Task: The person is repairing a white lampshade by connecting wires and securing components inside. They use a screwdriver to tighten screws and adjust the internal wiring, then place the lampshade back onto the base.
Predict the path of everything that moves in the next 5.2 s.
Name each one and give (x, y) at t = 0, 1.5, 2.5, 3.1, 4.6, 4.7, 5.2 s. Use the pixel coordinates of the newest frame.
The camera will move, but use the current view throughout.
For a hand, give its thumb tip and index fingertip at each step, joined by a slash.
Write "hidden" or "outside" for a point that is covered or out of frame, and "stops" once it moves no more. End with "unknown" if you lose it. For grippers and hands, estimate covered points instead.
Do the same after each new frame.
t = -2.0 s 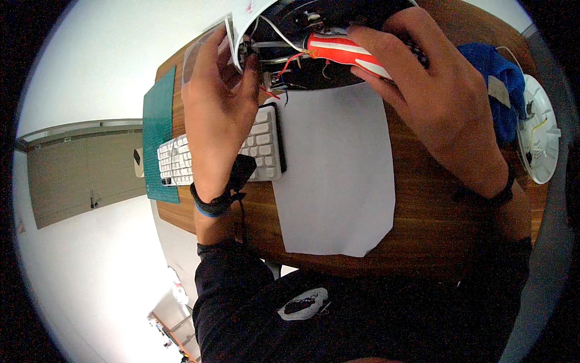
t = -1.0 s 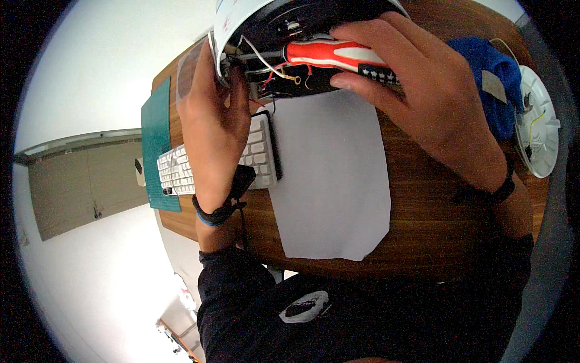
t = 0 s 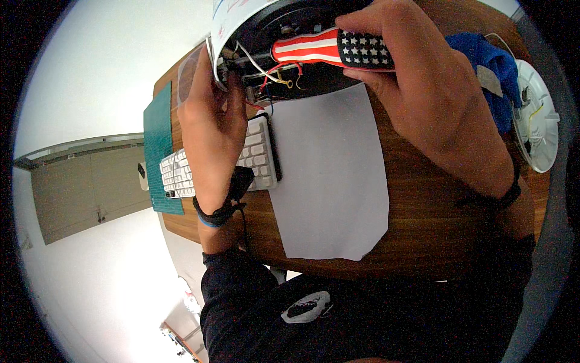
white floral rice cooker body: (295, 32) (294, 35) (292, 35) (292, 36) (307, 27) (311, 25) (300, 21)
stars-and-stripes screwdriver: (308, 49) (308, 49) (306, 55) (306, 57) (354, 49) (381, 44) (358, 143)
left hand: (230, 77)/(214, 41) (231, 81)/(214, 48) (230, 80)/(213, 48) (228, 77)/(211, 45) (247, 77)/(220, 38) (250, 75)/(220, 35) (264, 80)/(238, 28)
right hand: (359, 80)/(362, 31) (355, 80)/(352, 32) (359, 92)/(356, 37) (363, 95)/(366, 43) (403, 58)/(401, 24) (441, 49)/(431, 16) (392, 138)/(375, 117)

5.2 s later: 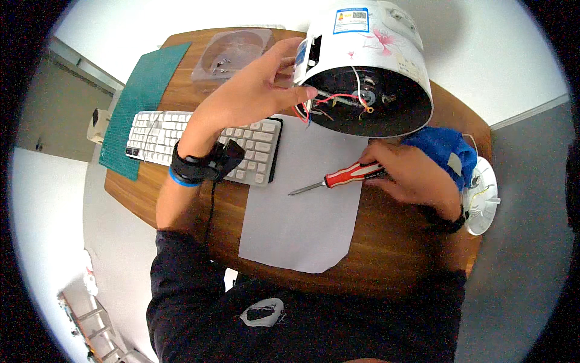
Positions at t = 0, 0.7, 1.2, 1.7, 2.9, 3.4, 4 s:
white floral rice cooker body: (362, 71) (362, 68) (375, 70) (366, 71) (384, 76) (384, 77) (390, 78)
left hand: (312, 94)/(314, 44) (313, 99)/(318, 38) (323, 107)/(329, 43) (325, 85)/(337, 23) (354, 67)/(386, 36) (356, 67)/(379, 39) (343, 75)/(392, 36)
right hand: (371, 182)/(366, 162) (402, 148)/(410, 122) (430, 83)/(423, 42) (412, 109)/(422, 77) (416, 99)/(413, 48) (421, 93)/(413, 50) (425, 132)/(427, 63)

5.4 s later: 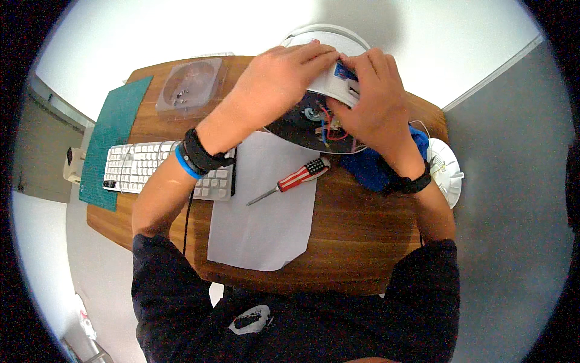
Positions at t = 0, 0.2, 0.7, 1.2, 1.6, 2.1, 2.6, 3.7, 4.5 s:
white floral rice cooker body: (322, 93) (320, 92) (327, 98) (331, 106) (331, 109) (327, 106) (325, 102) (319, 103) (293, 95)
stars-and-stripes screwdriver: (292, 181) (292, 181) (292, 181) (292, 181) (292, 181) (292, 181) (292, 181) (348, 194) (381, 171)
left hand: (304, 78)/(329, 54) (296, 69)/(319, 37) (299, 119)/(302, 114) (349, 143)/(340, 128) (358, 159)/(354, 123) (346, 153)/(337, 125) (344, 132)/(339, 110) (311, 116)/(314, 108) (279, 130)/(281, 104)
right hand: (330, 100)/(344, 58) (324, 110)/(348, 65) (369, 83)/(374, 60) (366, 129)/(358, 95) (361, 142)/(350, 108) (353, 148)/(349, 113) (357, 121)/(368, 84) (374, 205)/(365, 186) (400, 159)/(394, 140)

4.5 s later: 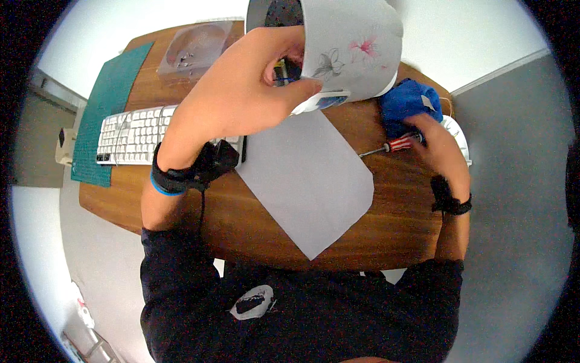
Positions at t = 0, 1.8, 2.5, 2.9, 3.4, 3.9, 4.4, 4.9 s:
white floral rice cooker body: (326, 53) (315, 44) (318, 47) (316, 46) (325, 51) stops
stars-and-stripes screwdriver: (397, 145) (389, 148) (388, 156) (399, 152) stops
white wire with metal bracket: (449, 113) (449, 113) (449, 113) (449, 113) (449, 115) (444, 114) (464, 84) (422, 79)
left hand: (309, 87)/(310, 61) (282, 95)/(333, 79) (258, 74)/(290, 50) (251, 81)/(277, 53) (295, 92)/(314, 72) (296, 82)/(317, 47) (296, 64)/(294, 50) (269, 31)/(280, 10)
right hand: (414, 136)/(409, 116) (364, 105)/(349, 106) (388, 161)/(385, 153) (455, 120)/(461, 116) (450, 121)/(453, 112) (447, 110)/(450, 103) (468, 66)/(464, 55) (376, 6)/(372, 5)

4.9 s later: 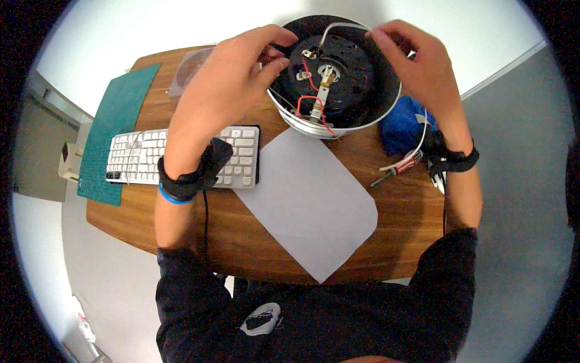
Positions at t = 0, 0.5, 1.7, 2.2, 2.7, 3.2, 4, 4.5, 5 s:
white wire with metal bracket: (420, 104) (367, 73) (371, 88) (377, 90) (377, 92) (375, 93) stops
left hand: (281, 60)/(290, 39) (229, 41)/(232, 31) (198, 101)/(198, 95) (200, 107)/(203, 102) (196, 89)/(195, 85) (185, 89)/(185, 93) (186, 95)/(188, 89) (183, 98)/(183, 99) (184, 93)/(193, 90)
right hand: (377, 34)/(373, 31) (354, 28)/(351, 28) (377, 57)/(369, 52) (379, 61)/(370, 58) (376, 64)/(369, 59) (375, 65)/(367, 61) stops

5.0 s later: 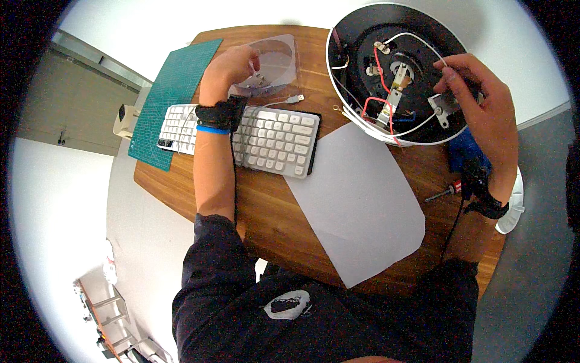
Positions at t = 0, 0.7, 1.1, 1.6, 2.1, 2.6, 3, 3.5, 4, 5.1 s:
white wire with metal bracket: (443, 105) (443, 106) (443, 105) (443, 106) (445, 105) (445, 106) (444, 106) (444, 106) (442, 108) (441, 140)
small metal screw: hidden hidden hidden hidden hidden hidden hidden hidden (264, 66) (362, 35)
left hand: (245, 70)/(255, 68) (256, 71)/(267, 64) (248, 69)/(249, 65) (251, 77)/(250, 73) (254, 76)/(258, 73) (254, 69)/(257, 61) (247, 69)/(249, 65) (242, 80)/(246, 76) (261, 72)/(266, 68) (349, 44)/(354, 25)
right hand: (446, 70)/(438, 65) (445, 71)/(437, 66) (445, 72)/(437, 66) (446, 72)/(438, 66) (445, 72)/(438, 65) (446, 72)/(438, 66) (444, 73)/(437, 66) (445, 73)/(437, 66) (448, 67)/(440, 49) (451, 82)/(442, 48)

